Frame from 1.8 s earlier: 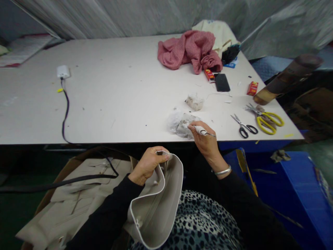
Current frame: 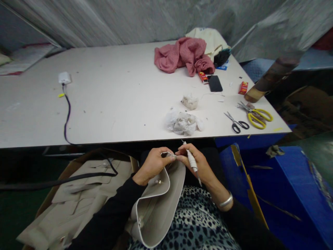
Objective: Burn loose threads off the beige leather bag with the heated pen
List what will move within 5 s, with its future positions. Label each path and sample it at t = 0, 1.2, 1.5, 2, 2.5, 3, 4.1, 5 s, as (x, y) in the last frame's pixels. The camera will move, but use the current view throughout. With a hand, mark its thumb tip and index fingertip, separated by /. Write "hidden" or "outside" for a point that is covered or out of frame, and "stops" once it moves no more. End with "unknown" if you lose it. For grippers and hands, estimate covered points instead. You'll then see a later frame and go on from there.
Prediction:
beige leather bag: (158, 200) outside (285, 200) hidden hidden hidden hidden hidden
white heated pen: (191, 160) hidden outside (242, 130) (233, 126) (224, 146) (164, 157) (139, 184)
black-handled scissors: (236, 124) (236, 124) (236, 124) (236, 124) (231, 119) (221, 130) (186, 168) (186, 170)
left hand: (176, 158)/(174, 158) (180, 164)/(181, 157) (176, 160)/(177, 155) (177, 155)/(176, 155) (182, 155)/(183, 157) (197, 163)/(199, 164) (152, 150)/(153, 145) (143, 169)/(148, 167)

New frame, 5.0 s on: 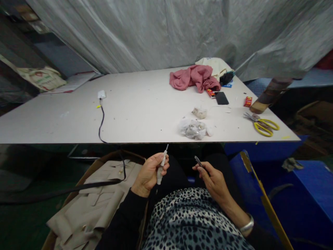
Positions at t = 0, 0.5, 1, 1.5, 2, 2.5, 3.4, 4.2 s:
white heated pen: (161, 168) (177, 171) (184, 173) (180, 169) (183, 174) (182, 171) (180, 169) (182, 167)
black-handled scissors: (199, 162) (190, 166) (193, 164) (194, 165) (203, 157) (199, 159) (204, 155) (191, 167)
left hand: (166, 155)/(168, 157) (182, 169)/(183, 172) (187, 173)/(189, 178) (185, 166)/(185, 171) (187, 168)/(185, 175) (186, 166)/(185, 172) (185, 165)/(183, 172) (185, 165)/(185, 169)
right hand: (199, 168)/(195, 168) (192, 173)/(189, 168) (196, 170)/(193, 170) (196, 171)/(193, 169) (200, 165)/(197, 165) (199, 163)/(196, 164) (202, 160)/(199, 161) (193, 172)/(190, 170)

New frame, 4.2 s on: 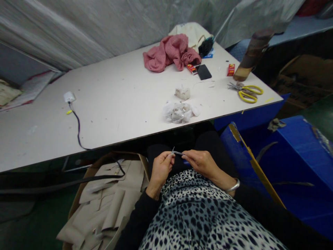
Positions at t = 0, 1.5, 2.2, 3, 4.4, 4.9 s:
white heated pen: (171, 156) (172, 160) (171, 156) (173, 156) (178, 160) (172, 155)
black-handled scissors: (180, 153) (184, 142) (185, 144) (179, 153) (187, 144) (186, 145)
left hand: (174, 153)/(175, 157) (176, 160)/(176, 165) (173, 156)/(176, 154) (174, 157)/(177, 158) (181, 159)/(181, 164) (173, 156)/(176, 153)
right hand: (184, 157)/(181, 156) (193, 142)/(190, 143) (188, 149)/(185, 148) (184, 155)/(183, 155) (189, 149)/(188, 153) (190, 148)/(187, 151)

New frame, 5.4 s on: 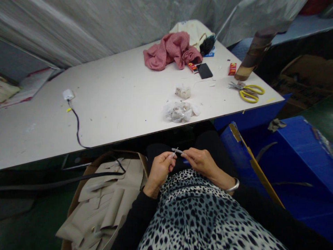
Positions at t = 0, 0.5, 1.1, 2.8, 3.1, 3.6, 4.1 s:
black-handled scissors: (180, 151) (188, 140) (181, 149) (210, 106) (218, 108) stops
black smartphone: (204, 71) (204, 71) (204, 71) (204, 71) (201, 70) (201, 73) (208, 59)
left hand: (175, 155)/(176, 159) (176, 155)/(177, 156) (176, 154)/(177, 154) (153, 114)/(153, 108) (152, 116)/(152, 102) (152, 118)/(153, 106) (150, 119)/(152, 107)
right hand: (185, 153)/(184, 154) (188, 147)/(187, 149) (186, 151)/(183, 154) (212, 95)/(212, 99) (200, 73)/(207, 64) (198, 74)/(208, 64) (205, 48)/(207, 53)

